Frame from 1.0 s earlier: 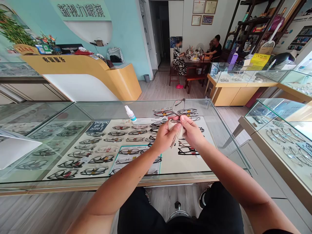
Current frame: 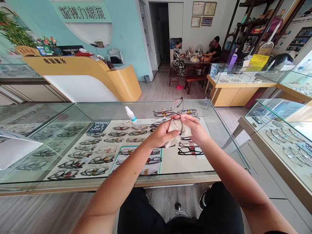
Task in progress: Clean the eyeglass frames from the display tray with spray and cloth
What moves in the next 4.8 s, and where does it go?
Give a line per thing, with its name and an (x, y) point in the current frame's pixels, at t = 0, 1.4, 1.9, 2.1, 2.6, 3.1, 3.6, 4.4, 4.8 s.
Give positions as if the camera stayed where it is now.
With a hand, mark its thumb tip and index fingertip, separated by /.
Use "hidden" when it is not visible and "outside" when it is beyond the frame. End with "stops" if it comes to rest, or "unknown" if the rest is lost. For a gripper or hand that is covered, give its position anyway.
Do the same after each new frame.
thin-rimmed eyeglasses: (178, 113) (179, 115) (181, 113) (180, 114) (186, 111) (191, 108) (176, 115) (177, 116) (172, 112)
beige cleaning cloth: (177, 130) (174, 133) (180, 129) (177, 133) (170, 122) (140, 127) (133, 128) stops
left hand: (182, 132)/(182, 125) (176, 119)/(179, 123) (183, 130)/(184, 120) (180, 123)/(180, 122) (164, 111)/(167, 115) (142, 109)/(136, 113) (174, 121)/(168, 102) (174, 121)/(162, 107) (168, 117)/(151, 106)
right hand: (181, 117)/(177, 119) (177, 121)/(177, 123) (182, 117)/(180, 117) (179, 119)/(178, 121) (188, 111)/(184, 113) (193, 107)/(191, 111) (184, 117)/(185, 122) (183, 120)/(182, 114) (181, 119)/(188, 108)

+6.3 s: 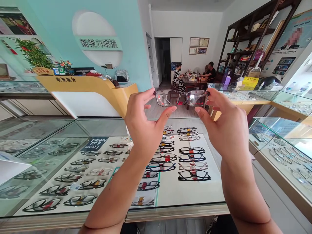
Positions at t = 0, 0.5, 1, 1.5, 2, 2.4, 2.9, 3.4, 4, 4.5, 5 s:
thin-rimmed eyeglasses: (183, 98) (185, 99) (186, 99) (182, 98) (184, 98) (184, 99) (186, 99) (188, 102) (188, 102) (181, 97) (181, 95)
left hand: (177, 110)/(157, 89) (181, 113)/(157, 92) (181, 113)/(157, 90) (178, 111)/(156, 89) (176, 109)/(158, 89) (177, 110)/(160, 89) (181, 113)/(157, 93) (186, 115)/(163, 96) (187, 116)/(163, 94) (175, 108)/(157, 89) (175, 107)/(153, 86)
right hand: (200, 108)/(204, 88) (201, 110)/(202, 92) (200, 110)/(202, 93) (201, 109)/(203, 91) (202, 112)/(207, 94) (201, 112)/(208, 95) (203, 111)/(206, 90) (198, 112)/(204, 95) (197, 113)/(204, 97) (198, 114)/(205, 87) (195, 113)/(204, 83)

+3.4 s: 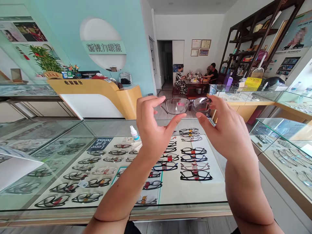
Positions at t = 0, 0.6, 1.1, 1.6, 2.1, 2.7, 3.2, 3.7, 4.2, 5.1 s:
thin-rimmed eyeglasses: (189, 104) (189, 104) (183, 99) (183, 97) (191, 103) (181, 97) (181, 96) (185, 99) (181, 98) (177, 132)
left hand: (187, 116)/(165, 98) (188, 117)/(166, 96) (177, 110)/(160, 92) (177, 109)/(156, 89) (188, 116)/(164, 100) (173, 109)/(156, 88) (173, 110)/(152, 87) (176, 110)/(153, 90) (177, 111)/(152, 88) (173, 135)/(160, 124)
right hand: (199, 113)/(204, 97) (198, 114)/(205, 99) (199, 115)/(205, 90) (196, 115)/(204, 86) (209, 100)/(205, 91) (214, 97)/(204, 97) (215, 97)/(206, 93) (216, 94)/(206, 96) (209, 95)/(204, 96) (193, 131)/(192, 126)

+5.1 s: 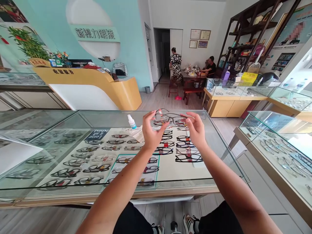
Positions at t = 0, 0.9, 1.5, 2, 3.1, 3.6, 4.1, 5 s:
thin-rimmed eyeglasses: (172, 120) (175, 123) (175, 126) (174, 123) (185, 123) (190, 124) (190, 125) (184, 126)
left hand: (168, 123)/(156, 112) (174, 128)/(166, 116) (175, 130)/(169, 115) (175, 128)/(175, 132) (178, 126)/(177, 126) (186, 129)/(185, 130) (185, 129)/(185, 129) (190, 125)/(183, 125)
right hand: (187, 118)/(186, 115) (180, 125)/(179, 125) (178, 127)/(177, 129) (178, 127)/(175, 128) (200, 111)/(199, 114) (196, 115)/(193, 117) (193, 118)/(191, 120) (185, 124)/(184, 126)

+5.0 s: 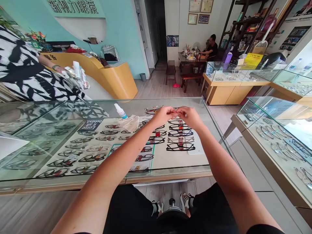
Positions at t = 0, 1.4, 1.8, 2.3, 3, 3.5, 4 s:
thin-rimmed eyeglasses: (175, 115) (185, 110) (178, 103) (167, 117) stops
left hand: (182, 114)/(175, 115) (179, 116)/(179, 116) (179, 103)/(177, 104) (165, 117)/(162, 118) (170, 120)/(164, 121) stops
right hand: (177, 114)/(176, 116) (186, 102)/(192, 111) (183, 104)/(188, 110) (166, 117)/(175, 122) (162, 116)/(172, 122) (162, 117)/(172, 122) (161, 119)/(171, 123)

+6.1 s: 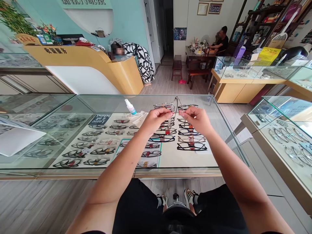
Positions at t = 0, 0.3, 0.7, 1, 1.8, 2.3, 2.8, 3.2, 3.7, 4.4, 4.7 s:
thin-rimmed eyeglasses: (175, 113) (174, 112) (178, 114) (179, 115) (179, 115) (179, 116) (178, 117) (178, 117) (176, 110) (173, 108) (162, 104)
left hand: (175, 114)/(173, 114) (173, 111)/(170, 112) (178, 115)/(176, 116) (179, 116)/(177, 116) (179, 116)/(177, 117) (179, 118)/(177, 118) (179, 118)/(177, 120) (177, 118)/(177, 120) (173, 111)/(173, 112) (176, 111)/(173, 113) (164, 104)/(162, 106)
right hand: (179, 113)/(187, 119) (196, 105)/(195, 105) (178, 118)/(177, 120) (179, 118)/(178, 121) (179, 118)/(178, 119) (180, 120)/(181, 124) (180, 120)/(179, 124) (179, 120)/(178, 123) (188, 116)/(186, 114) (181, 116)/(184, 119) (181, 116)/(184, 121)

